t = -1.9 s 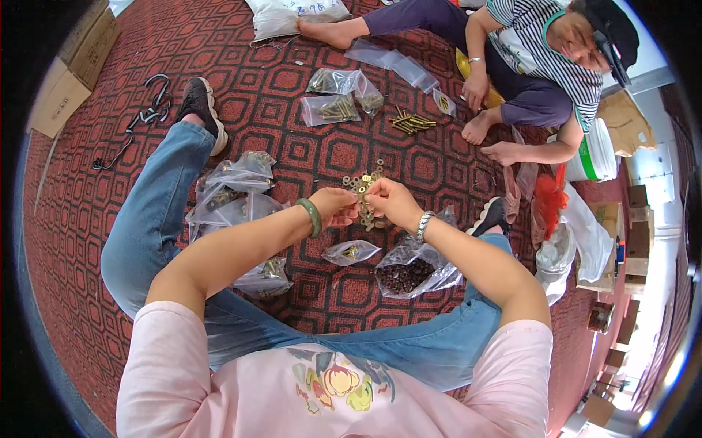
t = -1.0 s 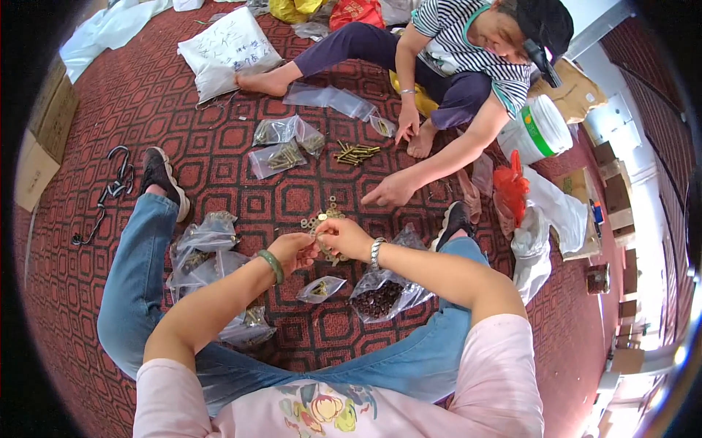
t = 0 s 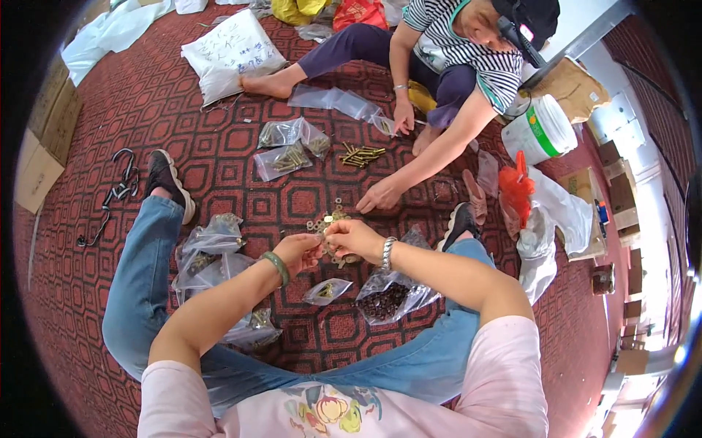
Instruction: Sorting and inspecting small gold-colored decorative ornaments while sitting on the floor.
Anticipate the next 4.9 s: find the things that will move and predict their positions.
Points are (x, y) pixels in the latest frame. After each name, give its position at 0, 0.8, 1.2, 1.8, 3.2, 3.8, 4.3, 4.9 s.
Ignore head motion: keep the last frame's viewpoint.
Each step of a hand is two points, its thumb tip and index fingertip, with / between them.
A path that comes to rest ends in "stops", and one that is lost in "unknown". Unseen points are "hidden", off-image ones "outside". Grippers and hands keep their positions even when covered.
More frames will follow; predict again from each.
handful of gold washers: (324, 239) (323, 246) (324, 244) (326, 244) (317, 253) hidden hidden hidden
left hand: (315, 239)/(320, 242) (318, 243)/(321, 247) (318, 241)/(322, 244) (322, 243)/(325, 247) (311, 246)/(320, 255) (299, 247)/(303, 254) stops
right hand: (330, 240)/(327, 237) (329, 247)/(325, 243) (331, 244)/(326, 241) (333, 244)/(327, 241) (342, 254)/(339, 251) (353, 200)/(344, 190) (411, 223)/(409, 219) (418, 222)/(420, 224)

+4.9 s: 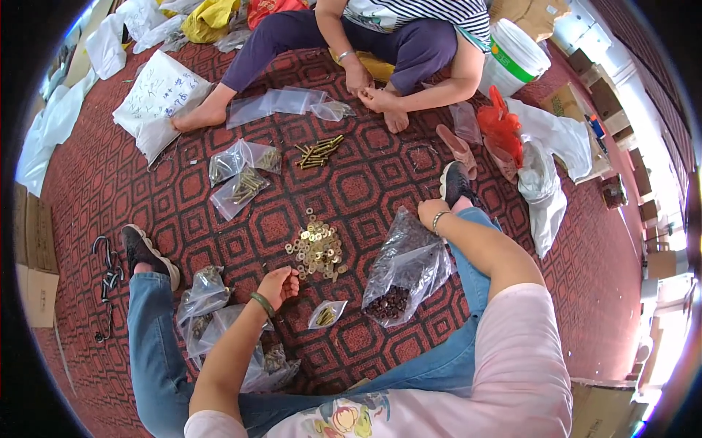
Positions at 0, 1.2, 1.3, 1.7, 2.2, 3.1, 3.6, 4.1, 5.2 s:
handful of gold washers: hidden hidden hidden hidden hidden hidden (326, 267) (338, 284) (341, 291)
left hand: (286, 268)/(294, 273) (287, 269)/(293, 275) (289, 268)/(295, 275) (292, 270)/(299, 277) (300, 268)/(307, 276) (289, 267)/(297, 273) (316, 249)/(335, 258) (328, 261)/(348, 269) (341, 269)/(358, 278)
right hand: (404, 201)/(407, 200) (392, 177)/(397, 168) (388, 146)/(399, 140) (345, 218)/(352, 194) (261, 190)/(277, 167) (404, 402)/(389, 407) (345, 280)/(332, 262) (348, 285)/(343, 275) (353, 292)/(350, 282)

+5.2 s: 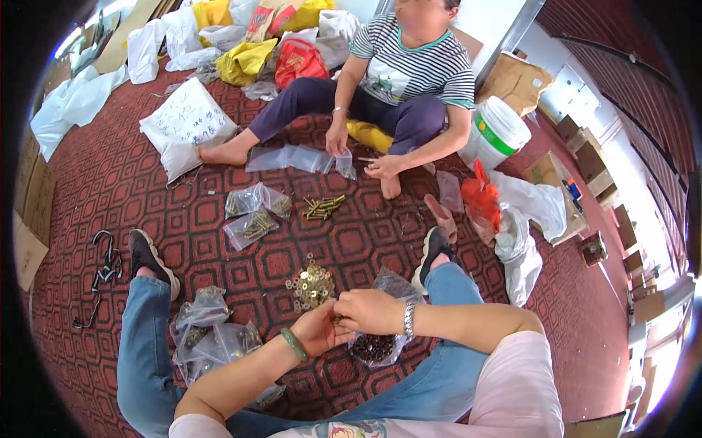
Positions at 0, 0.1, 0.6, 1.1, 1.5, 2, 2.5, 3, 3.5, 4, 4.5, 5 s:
handful of gold washers: (337, 318) (338, 318) (341, 315) (344, 312) (347, 309) (347, 303) (347, 306) hidden hidden hidden hidden hidden
brass bolt: hidden hidden hidden hidden hidden hidden hidden hidden (334, 214) (357, 223) (390, 214) (380, 228)
left hand: (338, 300)/(352, 308) (337, 301)/(350, 309) (339, 301)/(353, 309) (338, 301)/(349, 307) (343, 302)/(353, 307) (344, 301)/(352, 304) (343, 300)/(350, 302) (338, 300)/(346, 302) (295, 302)/(298, 296) (308, 211)/(308, 210) (334, 230)/(333, 230) (345, 235)/(344, 235)
right hand: (347, 318)/(345, 310) (346, 320)/(345, 312) (349, 316)/(346, 311) (353, 305)/(358, 300) (352, 303)/(355, 299) (356, 302)/(351, 297) (355, 302)/(348, 296) (346, 305)/(345, 300) (335, 218)/(336, 209) (362, 226)/(362, 224) (391, 217)/(391, 218) (382, 237)/(385, 235)

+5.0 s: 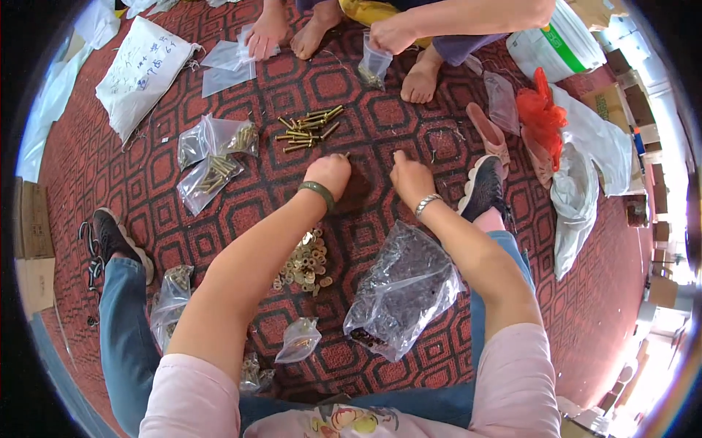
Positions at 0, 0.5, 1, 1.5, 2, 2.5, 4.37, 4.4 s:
brass bolt: (396, 153) (369, 225) (419, 113) (397, 158) (368, 216) (361, 185) (401, 185) (418, 185)
brass bolt: (346, 157) (343, 210) (322, 206) (303, 202) (283, 199) (279, 178) (339, 240) (340, 239)
left hand: (343, 167)/(342, 166) (352, 207)/(350, 203) (367, 128)/(365, 128) (312, 213)/(314, 209) (280, 204)/(283, 196) (272, 188)/(275, 182) (331, 251)/(333, 240) (329, 252)/(330, 242)
right hand: (399, 167)/(403, 163) (379, 222)/(379, 214) (421, 117)/(422, 119) (387, 219)/(392, 219) (373, 225)/(368, 219) (367, 189)/(361, 185) (415, 188)/(416, 187) (424, 189)/(425, 188)

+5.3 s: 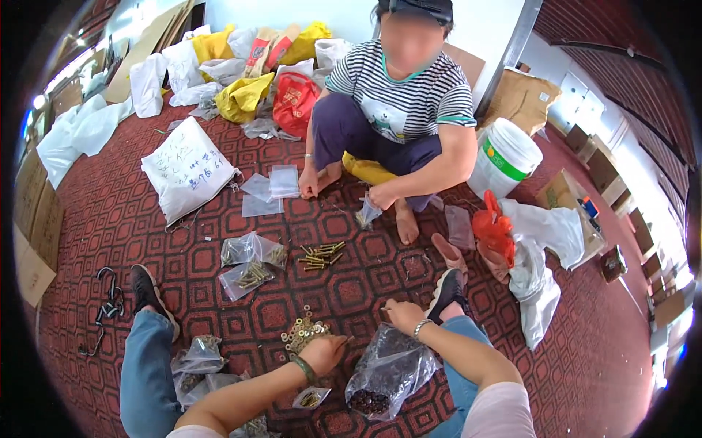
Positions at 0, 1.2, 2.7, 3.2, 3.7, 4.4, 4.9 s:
brass bolt: (385, 309) (356, 348) (347, 309) (369, 297) stops
brass bolt: (349, 338) (339, 344) hidden (323, 278) stops
left hand: (338, 348)/(342, 342) (332, 349)/(338, 349) (329, 350)/(332, 353) (326, 353)/(329, 359) (313, 340)/(314, 347) stops
right hand: (390, 310)/(391, 309) (360, 349)/(359, 346) (344, 316)/(345, 321) (332, 322)/(334, 320) (330, 324)/(331, 319) (322, 344)/(320, 343) (325, 339)/(323, 336)

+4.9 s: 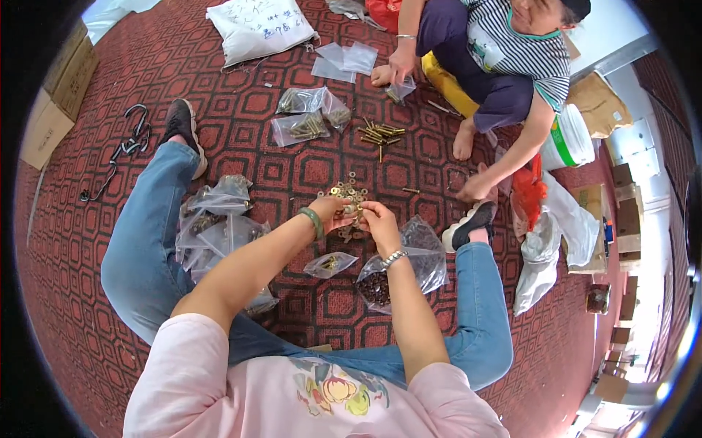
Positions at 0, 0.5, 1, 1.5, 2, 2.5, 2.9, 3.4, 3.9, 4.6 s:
few gold washers: hidden hidden (362, 210) (366, 210) (370, 210) (374, 210) (377, 206) (361, 198) (377, 207) (374, 208)
left hand: (345, 211)/(348, 215) (350, 213)/(354, 216) (349, 211)/(355, 213) (353, 210)/(360, 211) (351, 208)/(358, 208) (350, 199)/(355, 203) (343, 188)/(351, 191) stops
right hand: (362, 211)/(360, 207) (357, 214)/(356, 212) (371, 203)/(367, 202) (360, 209)/(360, 206) (360, 210)/(357, 206) (380, 206)/(372, 200) (396, 195)/(381, 187) (355, 204)/(355, 197) (383, 199)/(374, 191) (378, 205)/(377, 186)

